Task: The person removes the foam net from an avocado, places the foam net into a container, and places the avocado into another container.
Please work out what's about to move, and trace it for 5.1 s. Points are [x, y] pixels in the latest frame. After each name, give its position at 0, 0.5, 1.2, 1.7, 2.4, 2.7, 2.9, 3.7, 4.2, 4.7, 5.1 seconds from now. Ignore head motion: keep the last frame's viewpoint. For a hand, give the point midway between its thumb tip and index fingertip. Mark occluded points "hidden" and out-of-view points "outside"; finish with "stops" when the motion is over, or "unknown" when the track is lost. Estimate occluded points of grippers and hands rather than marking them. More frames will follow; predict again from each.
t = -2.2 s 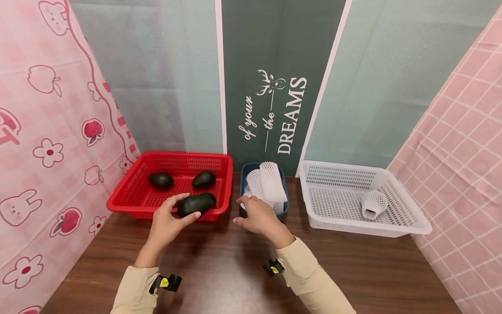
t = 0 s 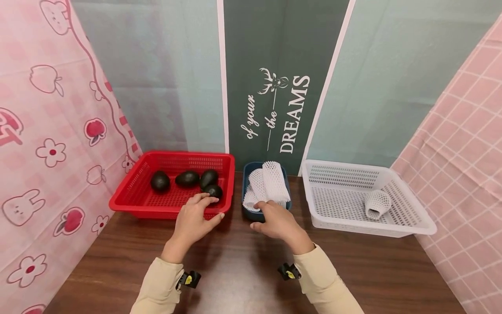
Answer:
left hand: [223, 210] [237, 218] [248, 219] [256, 222] [267, 224] [271, 226] [273, 227] [285, 232] [294, 228] [306, 230] [311, 229]
right hand: [257, 219] [275, 221] [292, 219] [308, 215] [325, 211] [333, 207] [337, 206] [357, 208] [371, 205] [378, 205] [376, 200]

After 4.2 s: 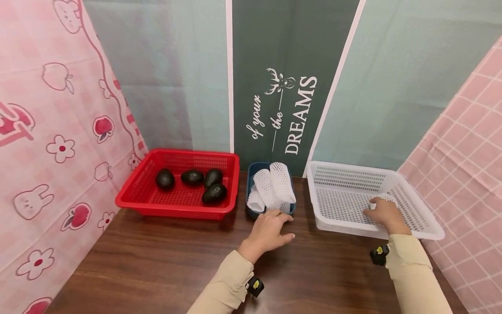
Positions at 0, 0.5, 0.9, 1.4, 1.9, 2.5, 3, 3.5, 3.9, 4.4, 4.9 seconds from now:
dark green avocado: [384, 207] [384, 208] [382, 209] [381, 210] [380, 209] [381, 209] [385, 208] [381, 205] [378, 202] [366, 197] [355, 195]
white foam net: [387, 199] [383, 206] [380, 207] [378, 209] [377, 208] [378, 208] [382, 208] [380, 205] [378, 203] [367, 198] [356, 195]
left hand: [299, 230] [311, 232] [315, 231] [319, 236] [319, 237] [318, 237] [314, 227] [309, 227] [299, 226] [286, 225] [275, 227]
right hand: [377, 208] [384, 208] [382, 203] [387, 206] [385, 206] [384, 205] [389, 199] unknown

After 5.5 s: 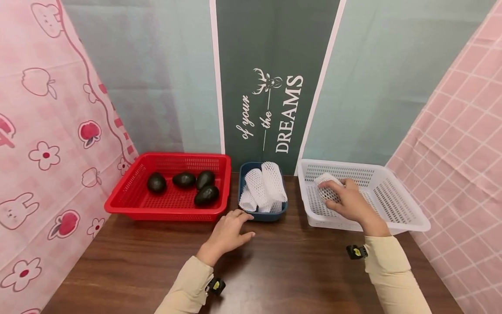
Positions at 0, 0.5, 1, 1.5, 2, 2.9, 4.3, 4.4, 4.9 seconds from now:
dark green avocado: [330, 191] [317, 194] [305, 201] [293, 212] [277, 224] [254, 235] stops
white foam net: [329, 190] [316, 193] [304, 200] [293, 211] [277, 223] [253, 234] [254, 231] stops
left hand: [258, 228] [251, 230] [247, 231] [240, 232] [233, 234] [222, 236] [228, 234] [232, 234] [237, 234]
right hand: [331, 197] [317, 202] [307, 211] [296, 223] [282, 236] [259, 247] [265, 235] [266, 234] [275, 233]

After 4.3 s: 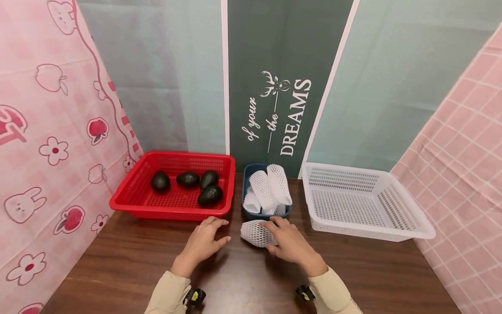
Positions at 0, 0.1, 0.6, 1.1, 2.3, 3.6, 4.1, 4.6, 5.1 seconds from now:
dark green avocado: [258, 233] [258, 233] [259, 233] [262, 234] [259, 237] [248, 242] stops
white foam net: [258, 233] [258, 233] [261, 233] [264, 234] [265, 237] [268, 242] [268, 242] [263, 245] [263, 246]
left hand: [232, 235] [236, 235] [241, 235] [247, 235] [255, 240] [248, 243] [250, 246] [259, 247] [260, 248]
right hand: [269, 237] [270, 236] [279, 235] [284, 238] [286, 241] [294, 246] [289, 246] [276, 247] [276, 247]

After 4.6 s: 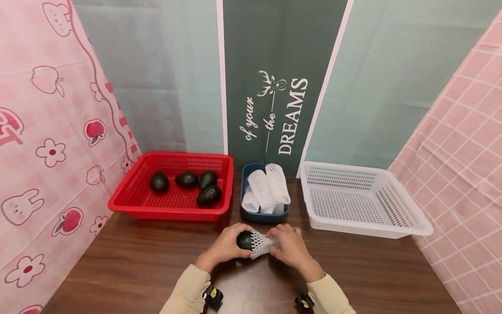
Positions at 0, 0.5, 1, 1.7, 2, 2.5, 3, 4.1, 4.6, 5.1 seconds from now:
dark green avocado: [248, 242] [247, 242] [236, 240] [230, 238] [225, 237] [216, 237] [213, 236] [209, 236] stops
white foam net: [262, 244] [261, 245] [272, 240] [276, 239] [273, 227] [272, 199] [269, 187] [261, 192] [258, 181] [256, 183]
left hand: [258, 246] [258, 247] [245, 244] [239, 243] [234, 242] [225, 240] [222, 240] [219, 239] [220, 238] [218, 235]
right hand: [274, 245] [274, 246] [288, 242] [292, 241] [287, 229] [284, 193] [282, 179] [275, 182] [271, 169] [273, 173]

